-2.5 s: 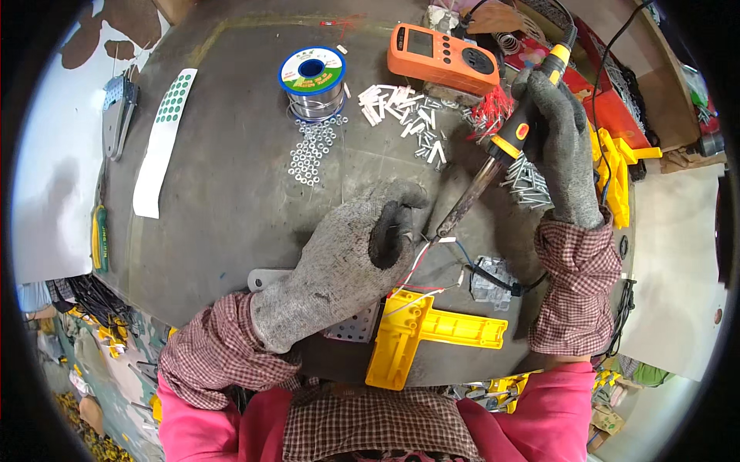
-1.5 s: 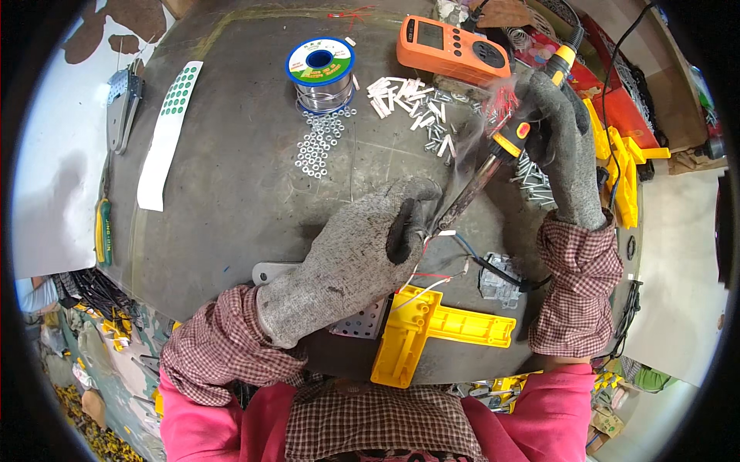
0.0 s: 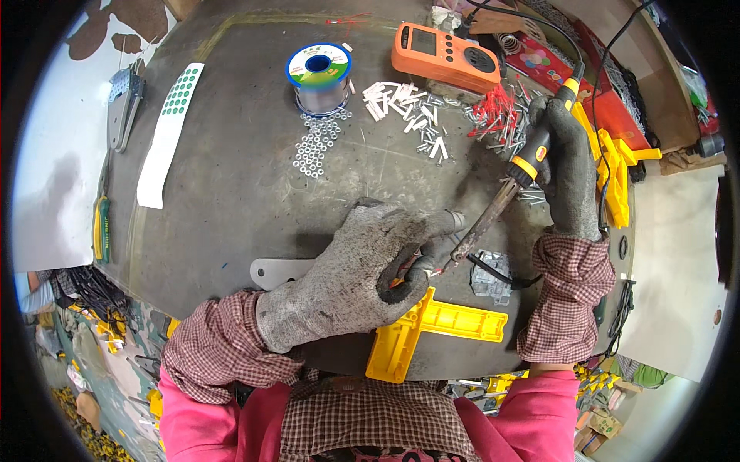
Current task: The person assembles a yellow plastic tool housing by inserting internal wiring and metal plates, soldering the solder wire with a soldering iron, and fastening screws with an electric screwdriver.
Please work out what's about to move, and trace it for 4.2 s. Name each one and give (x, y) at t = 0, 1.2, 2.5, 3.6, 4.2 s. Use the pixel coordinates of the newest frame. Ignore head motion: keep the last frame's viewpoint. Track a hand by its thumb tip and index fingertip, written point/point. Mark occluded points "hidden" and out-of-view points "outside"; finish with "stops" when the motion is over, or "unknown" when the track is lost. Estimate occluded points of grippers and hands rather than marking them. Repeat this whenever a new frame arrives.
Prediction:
black and yellow soldering iron: (524, 169) (602, 154) (527, 89) stops
strand of solder wire: (361, 173) (258, 175) stops
black power cord with plug: (526, 283) (526, 283) (570, 255) (568, 272) (571, 281)
left hand: (419, 280)/(433, 226) (427, 283)/(440, 253) (468, 313)/(479, 288) (407, 320)/(447, 292) (408, 311)/(440, 272)
right hand: (557, 104)/(534, 108) (636, 116)/(611, 118) (509, 302)/(514, 283) (461, 280)/(461, 293) (460, 297)/(453, 304)

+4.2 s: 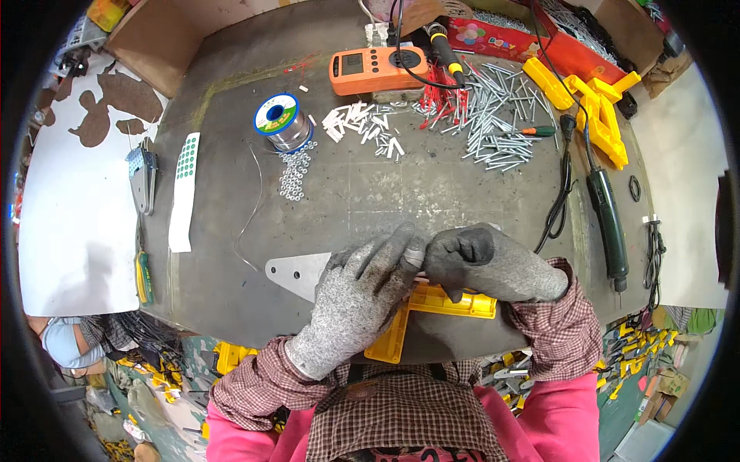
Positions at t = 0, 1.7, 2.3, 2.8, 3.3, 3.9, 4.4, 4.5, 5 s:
yellow tool housing with metal plate: (395, 310) (368, 261) (376, 255) (368, 254) (369, 286) (369, 286) (378, 264) stops
black power cord with plug: (548, 231) (545, 208) (545, 208) (545, 208) (554, 217) (516, 207) (529, 207) (524, 209) (505, 213)
green and orange screwdriver: (528, 132) (534, 137) (438, 256) (423, 261) (453, 170) (489, 138) stops
left hand: (400, 298)/(418, 255) (372, 307)/(376, 279) (395, 316)/(396, 282) (387, 314)/(393, 281) (386, 209)/(381, 130) (401, 268)/(395, 225) (376, 301)/(391, 274) (379, 299)/(396, 270) (384, 329)/(399, 292)
right hand: (435, 272)/(435, 282) (558, 133)/(552, 123) (404, 279)/(419, 251) (406, 276)/(407, 261) (419, 203)/(421, 200) (499, 257)/(492, 227) (489, 262)/(478, 240) (488, 264)/(476, 240) (420, 278)/(392, 252)

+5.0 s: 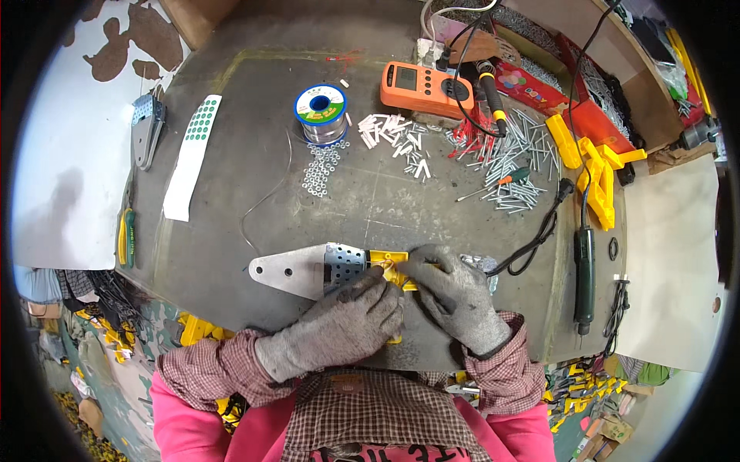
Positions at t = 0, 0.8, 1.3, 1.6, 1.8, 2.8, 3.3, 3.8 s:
yellow tool housing with metal plate: (388, 273) (368, 271) (362, 268) (369, 268) (380, 268) (381, 276) (366, 264) (366, 264)
black power cord with plug: (518, 256) (551, 253) stops
yellow plastic housing cover: (601, 196) (605, 192) (582, 189) (656, 299) (567, 294) (384, 318) (386, 357) (386, 357)
left hand: (377, 333)/(398, 301) (371, 348)/(375, 301) (371, 344)/(372, 299) (378, 346)/(382, 303) (382, 340)/(387, 300) (371, 341)/(409, 289) (465, 307)/(489, 250) (395, 163)/(403, 148)
right hand: (420, 292)/(403, 265) (611, 210)/(621, 190) (589, 229)/(593, 203) (632, 248)/(629, 229) (518, 262)/(523, 244) (425, 288)/(421, 259) (436, 254)/(442, 234) (428, 182)/(420, 165)

